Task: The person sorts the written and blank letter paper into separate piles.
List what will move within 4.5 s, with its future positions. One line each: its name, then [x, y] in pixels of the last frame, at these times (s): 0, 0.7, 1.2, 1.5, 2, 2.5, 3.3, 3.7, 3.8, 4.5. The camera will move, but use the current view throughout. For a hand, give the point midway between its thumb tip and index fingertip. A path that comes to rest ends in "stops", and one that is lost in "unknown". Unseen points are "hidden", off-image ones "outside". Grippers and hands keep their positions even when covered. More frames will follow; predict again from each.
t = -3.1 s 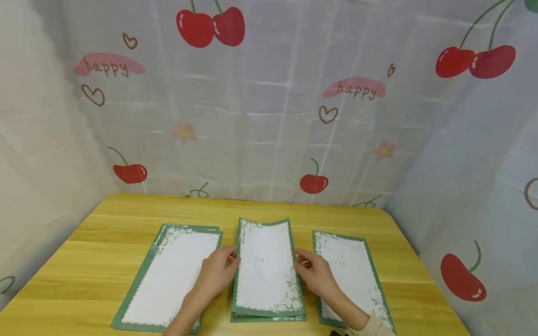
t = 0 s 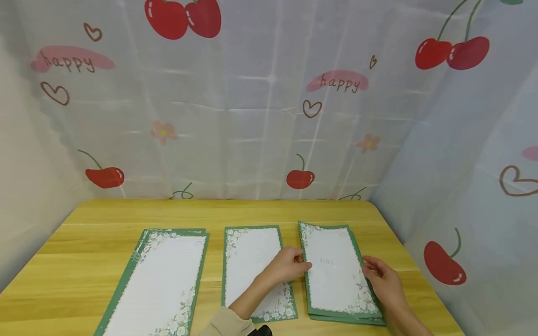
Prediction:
left hand: [307, 266] [305, 269] [293, 258] [265, 255] [232, 268] [225, 271] [228, 271] [227, 269] [227, 268] [228, 254]
right hand: [366, 262] [367, 265] [346, 259] [319, 260] [292, 267] [287, 268] [284, 269] [284, 267] [283, 266] [283, 263]

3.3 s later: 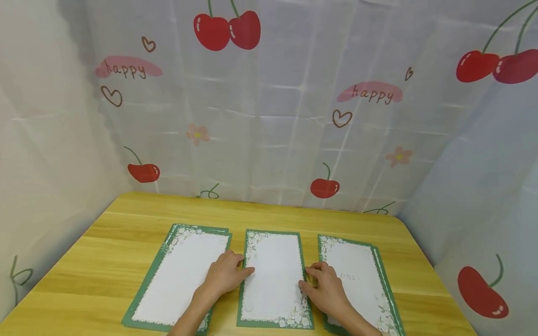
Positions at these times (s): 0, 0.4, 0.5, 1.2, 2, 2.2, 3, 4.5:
blank green-bordered letter paper: [274, 276] [274, 275] [273, 275] [272, 275] [260, 261] [254, 259] [232, 260] [189, 277]
left hand: [248, 271] [248, 270] [248, 269] [249, 255] [235, 242] [231, 239] [207, 240] [167, 256]
right hand: [303, 277] [303, 275] [303, 274] [302, 270] [293, 254] [288, 251] [265, 255] [224, 269]

